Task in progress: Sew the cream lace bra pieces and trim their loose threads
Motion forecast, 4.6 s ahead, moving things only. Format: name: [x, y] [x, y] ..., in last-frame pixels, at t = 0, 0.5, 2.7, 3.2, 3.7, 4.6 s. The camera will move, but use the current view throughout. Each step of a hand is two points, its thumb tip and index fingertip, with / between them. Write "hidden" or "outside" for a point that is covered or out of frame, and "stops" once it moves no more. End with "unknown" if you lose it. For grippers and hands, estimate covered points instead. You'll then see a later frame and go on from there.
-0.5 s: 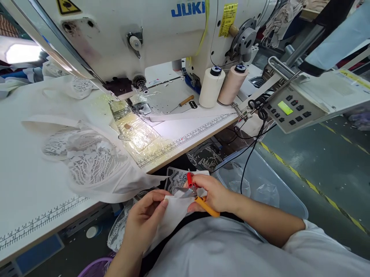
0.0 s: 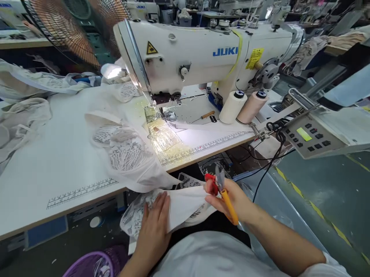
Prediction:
red and orange scissors: [222, 191] [258, 172] [170, 248] [197, 224] [167, 210] [151, 207]
cream lace bra piece: [173, 209] [154, 228] [189, 221] stops
cream lace bra piece: [130, 154] [130, 154] [157, 239] [150, 274] [134, 272] [151, 257]
right hand: [206, 200]/[212, 197] [234, 179]/[235, 177] [177, 257]/[171, 249] [196, 226]/[194, 225] [167, 218]/[173, 212] [163, 216]/[164, 210]

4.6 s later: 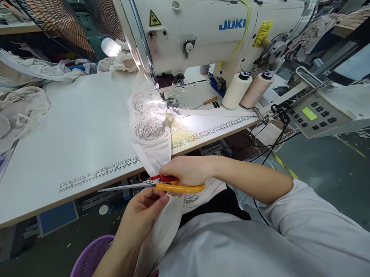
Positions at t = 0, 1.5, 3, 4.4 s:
red and orange scissors: [161, 184] [187, 208] [207, 168] [179, 211]
cream lace bra piece: [162, 231] [164, 224] [160, 211] [165, 208]
left hand: [170, 195]/[166, 195] [163, 197]/[159, 204] [153, 203]/[153, 206] [169, 210]/[170, 220]
right hand: [172, 192]/[174, 186] [184, 230]/[196, 215] [202, 177]/[203, 172] [188, 211]/[186, 208]

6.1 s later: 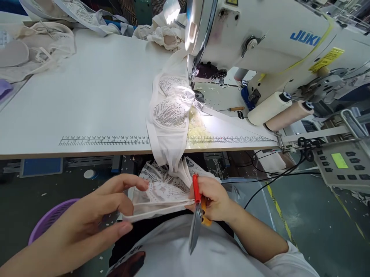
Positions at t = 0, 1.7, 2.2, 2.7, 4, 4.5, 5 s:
red and orange scissors: [198, 208] [200, 211] [202, 199] [212, 113] [238, 128] [253, 158] [225, 164]
cream lace bra piece: [162, 199] [163, 193] [164, 191] [139, 58] [154, 134] [151, 136] [158, 134]
left hand: [132, 207]/[132, 224] [130, 214]/[139, 220] unknown
right hand: [188, 204]/[193, 206] [198, 198]/[194, 203] [192, 197]/[196, 198] [206, 107]/[202, 109] [225, 124]/[227, 122] [239, 149]/[243, 153] [214, 156]/[215, 159]

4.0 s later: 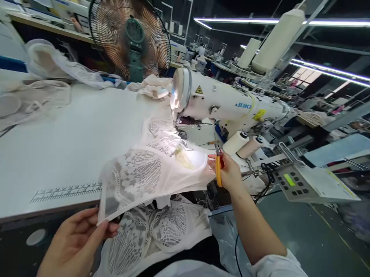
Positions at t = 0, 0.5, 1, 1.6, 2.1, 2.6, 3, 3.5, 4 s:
red and orange scissors: [219, 163] [235, 187] [214, 196] [223, 197] [229, 195] [231, 197] [236, 190] [229, 189] [227, 189]
cream lace bra piece: [147, 175] [144, 177] [152, 175] [156, 176] [167, 177] [165, 180] [168, 175] stops
right hand: [208, 161]/[210, 158] [223, 180]/[226, 183] [203, 189]/[204, 192] [211, 200]/[214, 199] [218, 198]/[220, 197] [218, 200]/[221, 199] [220, 193]/[226, 192] [219, 186]/[219, 191] [217, 186]/[218, 190]

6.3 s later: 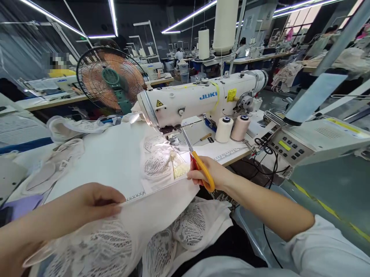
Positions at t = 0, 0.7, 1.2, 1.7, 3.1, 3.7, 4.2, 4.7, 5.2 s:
red and orange scissors: [197, 162] [154, 182] [180, 178] [213, 199] [192, 232] [190, 235] [189, 238] [192, 252] [187, 254]
cream lace bra piece: [119, 235] [122, 226] [129, 227] [175, 237] [164, 254] [157, 252] [159, 246] [157, 242] [157, 242]
left hand: [121, 206]/[124, 194] [126, 206]/[121, 216] unknown
right hand: [183, 177]/[193, 172] [163, 183]/[160, 182] [169, 186]/[177, 182] [201, 203]/[203, 201] [186, 238]/[190, 236] unknown

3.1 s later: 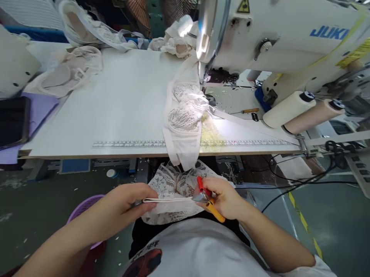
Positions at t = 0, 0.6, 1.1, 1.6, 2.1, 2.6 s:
red and orange scissors: [206, 200] [204, 202] [201, 203] [202, 217] [197, 216] [192, 218]
cream lace bra piece: [173, 206] [168, 203] [170, 197] [169, 193] [168, 193] [168, 209]
left hand: [154, 202]/[157, 208] [152, 193]/[151, 203] [140, 199]/[150, 200] [138, 210]/[148, 210] [145, 206]/[146, 206] [152, 216]/[146, 231]

